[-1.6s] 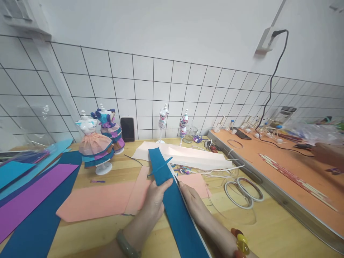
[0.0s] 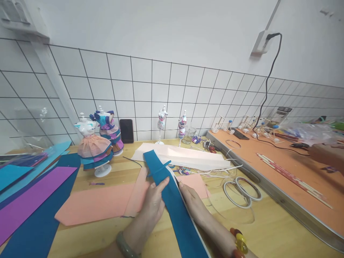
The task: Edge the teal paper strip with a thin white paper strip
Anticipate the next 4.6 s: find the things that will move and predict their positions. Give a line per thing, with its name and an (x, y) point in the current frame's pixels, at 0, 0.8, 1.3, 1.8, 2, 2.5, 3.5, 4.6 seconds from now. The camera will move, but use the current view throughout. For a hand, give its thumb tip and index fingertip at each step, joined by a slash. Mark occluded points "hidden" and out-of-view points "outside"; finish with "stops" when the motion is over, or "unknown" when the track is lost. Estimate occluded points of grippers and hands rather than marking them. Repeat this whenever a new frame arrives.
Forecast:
long curled teal paper offcut: (164, 165) (165, 165) (165, 165) (165, 165) (166, 165) (168, 168) (169, 168) (170, 174)
left hand: (171, 177)/(171, 174) (172, 178)/(170, 174) (172, 178)/(169, 175) (171, 177)/(168, 172) (174, 179)/(169, 173) (177, 181)/(173, 176) stops
right hand: (180, 182)/(170, 192) (179, 181)/(169, 190) (179, 181)/(171, 192) (178, 181)/(170, 193) (178, 182)/(169, 191) (181, 180)/(169, 187) (180, 180)/(172, 190) (180, 180)/(169, 183)

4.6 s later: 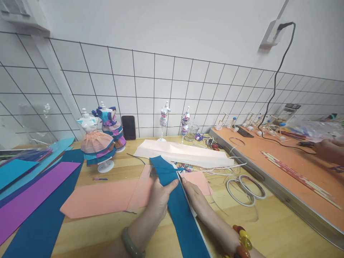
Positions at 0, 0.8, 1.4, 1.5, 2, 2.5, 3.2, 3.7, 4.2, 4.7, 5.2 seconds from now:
teal paper strip with white edge: (179, 206) (179, 206) (176, 202) (175, 202) (175, 199) (178, 201) (173, 196) (177, 204) stops
long curled teal paper offcut: (173, 171) (174, 171) (167, 169) (163, 168) (130, 158) (148, 175) (139, 165) stops
straight thin teal paper offcut: hidden hidden hidden hidden hidden hidden (135, 179) (138, 179) (138, 179) (138, 180) (138, 193)
left hand: (180, 179)/(175, 171) (180, 179)/(175, 172) (170, 170)/(165, 165) (165, 168)/(159, 160) (129, 152)/(130, 148) (146, 165)/(143, 171) (171, 169)/(171, 167) (179, 176)/(175, 170) stops
right hand: (183, 178)/(171, 179) (182, 177)/(172, 182) (182, 177)/(174, 190) (183, 177)/(174, 190) (185, 176)/(176, 191) (181, 188)/(174, 176) (182, 180)/(169, 184) (184, 178)/(170, 180) stops

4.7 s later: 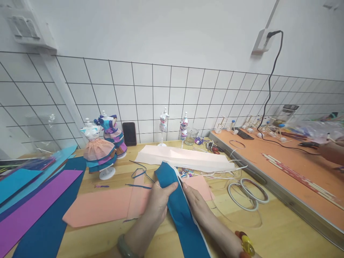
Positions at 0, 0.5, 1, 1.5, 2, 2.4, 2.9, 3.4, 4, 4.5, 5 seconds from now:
straight thin teal paper offcut: (139, 186) (139, 200) stops
right hand: (183, 183)/(170, 184) (184, 182)/(170, 184) (184, 182)/(171, 185) (182, 183)/(174, 194) (184, 183)/(172, 189) (184, 182)/(173, 189) (184, 181)/(173, 190) (183, 182)/(174, 192) (182, 183)/(182, 197) (183, 183)/(177, 194) (183, 183)/(179, 196)

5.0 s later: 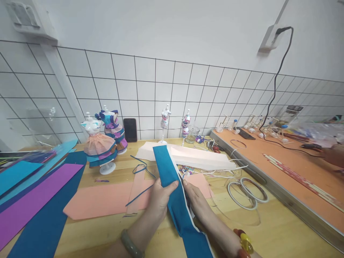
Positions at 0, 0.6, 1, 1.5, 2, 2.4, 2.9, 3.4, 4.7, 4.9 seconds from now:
right hand: (183, 180)/(179, 192) (182, 182)/(182, 197) (184, 180)/(179, 192) (186, 179)/(175, 186) (183, 180)/(175, 188) (183, 180)/(182, 194) (181, 183)/(173, 190) (181, 186)/(172, 186) (182, 181)/(177, 193) (182, 180)/(175, 190)

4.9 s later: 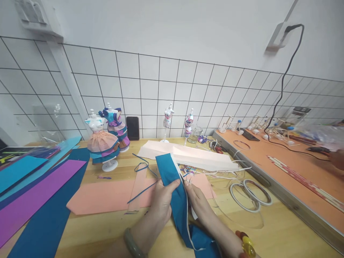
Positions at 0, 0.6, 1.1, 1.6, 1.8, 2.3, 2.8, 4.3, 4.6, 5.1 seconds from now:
teal paper strip with white edge: (180, 214) (180, 213) (179, 213) (180, 215) (181, 215) (181, 215) (181, 215) (182, 221) (182, 220) (183, 218)
right hand: (185, 179)/(177, 189) (185, 179)/(179, 191) (186, 181)/(176, 186) (187, 180)/(175, 183) (186, 180)/(175, 185) (186, 179)/(176, 182) (186, 179)/(179, 188) (185, 181)/(175, 187) (184, 181)/(177, 189) (184, 181)/(181, 192)

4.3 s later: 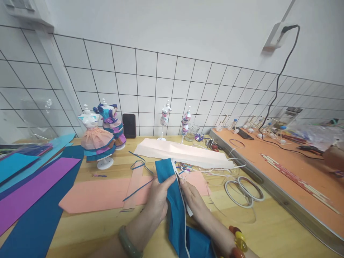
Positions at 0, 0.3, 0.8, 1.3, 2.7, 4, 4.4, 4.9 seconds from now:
short teal paper offcut: (183, 172) (183, 171) (183, 172) (183, 171) (168, 162) stops
right hand: (181, 178)/(171, 185) (181, 178)/(173, 187) (180, 178)/(177, 190) (182, 178)/(174, 185) (180, 179)/(172, 190) (180, 178)/(176, 190) (180, 179)/(174, 191) (181, 178)/(172, 186)

